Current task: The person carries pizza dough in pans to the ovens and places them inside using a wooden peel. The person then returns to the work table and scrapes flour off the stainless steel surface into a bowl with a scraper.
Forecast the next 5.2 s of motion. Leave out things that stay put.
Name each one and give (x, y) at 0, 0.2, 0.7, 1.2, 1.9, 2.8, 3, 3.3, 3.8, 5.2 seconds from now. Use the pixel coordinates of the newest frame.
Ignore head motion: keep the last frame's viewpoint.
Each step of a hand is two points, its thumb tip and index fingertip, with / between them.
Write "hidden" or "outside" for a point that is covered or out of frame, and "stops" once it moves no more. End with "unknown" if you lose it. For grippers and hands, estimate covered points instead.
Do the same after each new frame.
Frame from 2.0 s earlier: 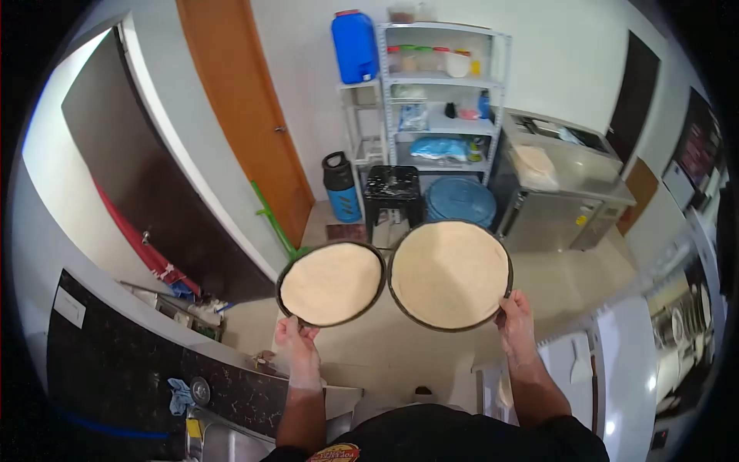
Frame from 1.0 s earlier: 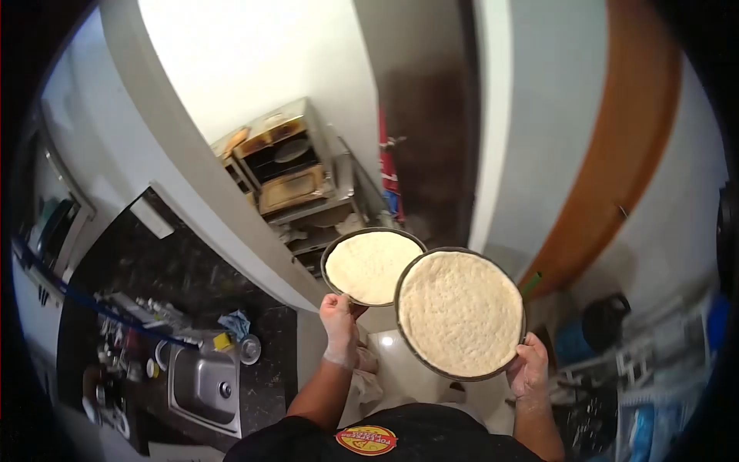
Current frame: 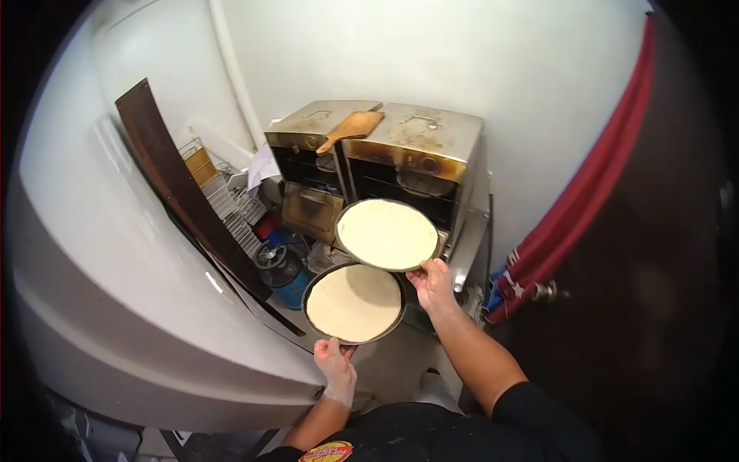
large pizza pan with dough: (387, 234) (397, 198) (418, 181) (418, 181) hidden hidden hidden hidden hidden hidden
small pizza pan with dough: (353, 304) (341, 287) (313, 219) (312, 164) (328, 161) (328, 161) (328, 161) (328, 161) (328, 161) hidden
wooden pizza peel: (353, 127) (353, 127) (353, 127) (353, 127) (354, 143) (413, 176) (420, 184) (379, 221) (339, 238) (305, 152)
wide steel oven door: (439, 243) (439, 243) (439, 243) (439, 243) (439, 243) (396, 185) (397, 185) (403, 181) stops
small steel oven door: (309, 213) (309, 213) (309, 213) (309, 213) (309, 213) (309, 213) (309, 213) (309, 213) (310, 202) (315, 172)
left hand: (333, 340)/(330, 345) (328, 328)/(326, 333) (302, 250)/(304, 253) (303, 172)/(303, 174) (327, 266)/(328, 264) (392, 189)/(390, 190) (395, 182)/(393, 183) (330, 227)/(332, 226) (298, 247)/(298, 245) (306, 177)/(298, 161)
right hand: (423, 264)/(425, 262) (411, 221)/(414, 220) (389, 193)/(388, 193) (362, 224)/(354, 218) (356, 163)/(354, 160) (454, 186)/(446, 173) (460, 191)/(452, 179) (415, 216)/(403, 208) (368, 232)/(359, 226) (325, 149)/(322, 146)

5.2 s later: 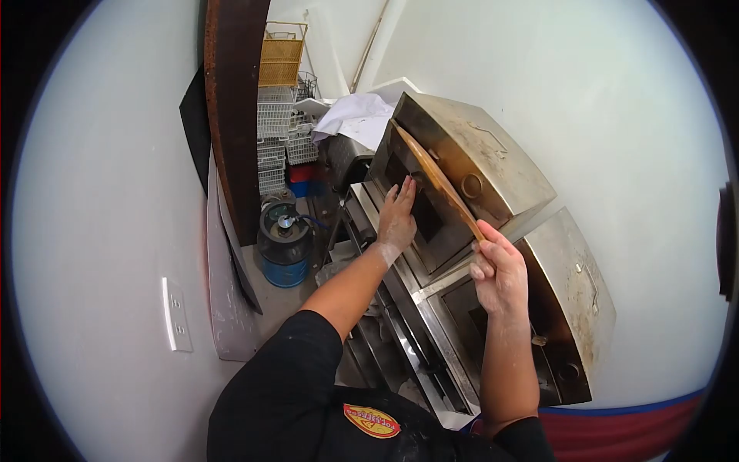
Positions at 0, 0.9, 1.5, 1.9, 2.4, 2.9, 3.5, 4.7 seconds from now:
wooden pizza peel: (436, 179) (525, 213) (542, 225) (542, 225) (542, 225) (542, 225) hidden hidden
left hand: (404, 214)/(413, 181) (419, 231)/(432, 211) (443, 435)/(446, 413) (427, 439)/(432, 421) outside outside outside unknown
right hand: (487, 246)/(482, 225) (514, 258)/(529, 239) (446, 398)/(428, 394) (532, 436)/(526, 424) outside outside outside unknown

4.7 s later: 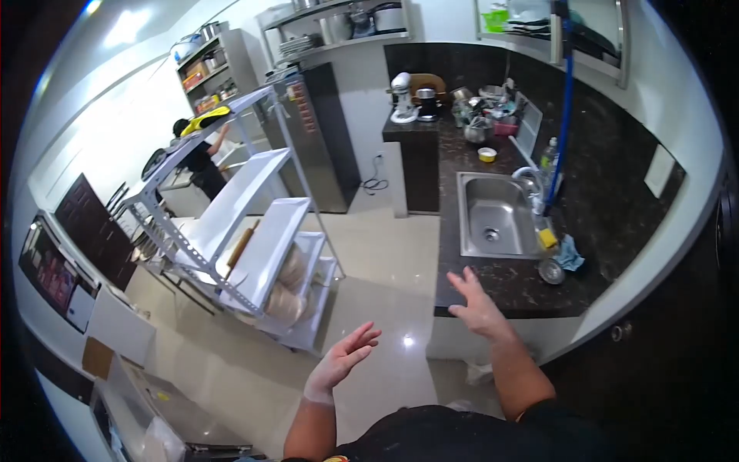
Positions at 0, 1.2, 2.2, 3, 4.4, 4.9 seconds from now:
left hand: (369, 347)/(370, 323) (330, 167)/(334, 164) (330, 117)/(325, 114) (263, 137)/(261, 141) (177, 238)/(178, 242) (189, 222)/(192, 230)
right hand: (455, 309)/(456, 276) (361, 161)/(357, 160) (348, 107)/(337, 110) (275, 135)/(268, 139) (180, 210)/(183, 212) (173, 249)/(173, 253)

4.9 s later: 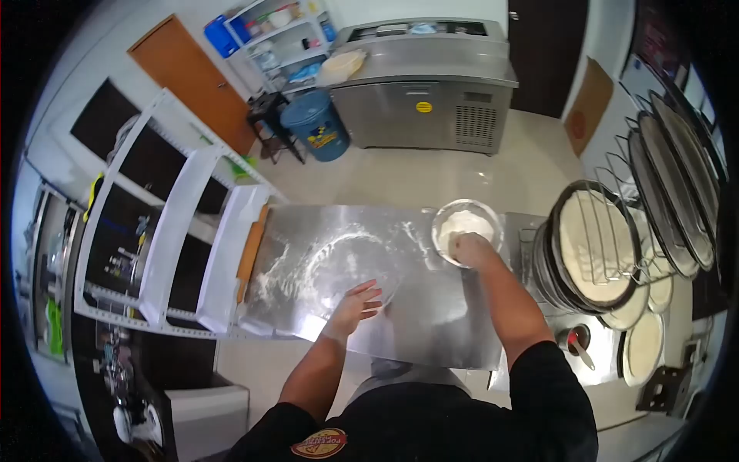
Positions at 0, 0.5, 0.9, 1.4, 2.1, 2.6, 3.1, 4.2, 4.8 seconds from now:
left hand: (374, 290)/(377, 282) (309, 316)/(314, 308) (277, 301)/(285, 295) (263, 291)/(274, 284) (388, 292)/(399, 282) (355, 303)/(360, 293) (322, 308)/(333, 298) (265, 295)/(274, 287) (378, 289)/(386, 275)
right hand: (458, 250)/(459, 244) (464, 249)/(461, 246) (367, 226)/(372, 225) (336, 277)/(340, 272) (456, 268)/(457, 256) (449, 244)/(449, 245) (403, 235)/(399, 234) (378, 258)/(378, 246) (468, 258)/(473, 261)

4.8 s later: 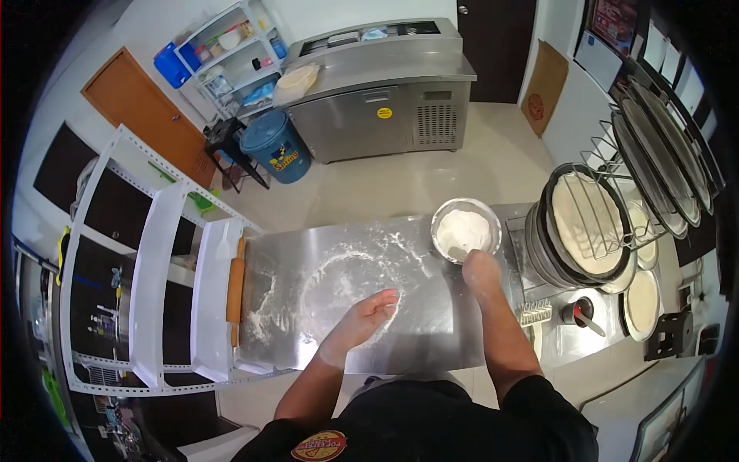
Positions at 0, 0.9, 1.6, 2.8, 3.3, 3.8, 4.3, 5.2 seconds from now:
steel bowl of flour: (465, 230) (465, 230) (465, 230) (465, 230) (465, 226) (304, 279) (269, 294) (334, 274)
white plastic scraper: (222, 246) (222, 246) (222, 244) (428, 319) (504, 294) (419, 270) (440, 273) (413, 307)
left hand: (391, 309)/(394, 293) (244, 314)/(236, 297) (219, 258)/(218, 252) (378, 335)/(383, 331) (447, 238)/(440, 237) (282, 308)/(278, 295) (245, 317)/(245, 305) (299, 297)/(299, 280)
right hand: (467, 259)/(472, 261) (267, 299)/(246, 305) (270, 332)/(273, 332) (420, 334)/(417, 335) (516, 298)/(520, 300) (426, 266)/(431, 264) (444, 270)/(451, 267) (430, 300)/(431, 299)

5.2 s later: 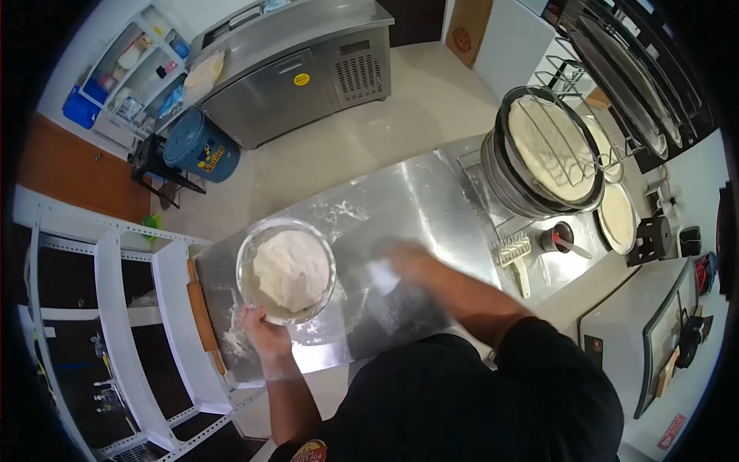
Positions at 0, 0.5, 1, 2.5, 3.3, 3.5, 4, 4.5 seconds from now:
steel bowl of flour: (286, 271) (317, 239) (287, 265) (194, 359) (183, 369) (186, 370) (185, 375) (193, 365)
white plastic scraper: (383, 275) (471, 242) (483, 243) (303, 370) (249, 369) (252, 388) (261, 384) (300, 367)
left hand: (259, 311)/(253, 291) (286, 280)/(279, 257) (263, 304)/(257, 280) (187, 391)/(183, 380) (176, 399)/(171, 387) (180, 401)/(176, 389) (180, 404)/(175, 388) (181, 397)/(177, 380)
right hand: (399, 264)/(400, 263) (480, 236)/(484, 235) (492, 239)/(499, 236) (304, 373)/(312, 370) (247, 373)/(247, 377) (249, 389)/(248, 393) (257, 383)/(256, 380) (294, 371)/(292, 367)

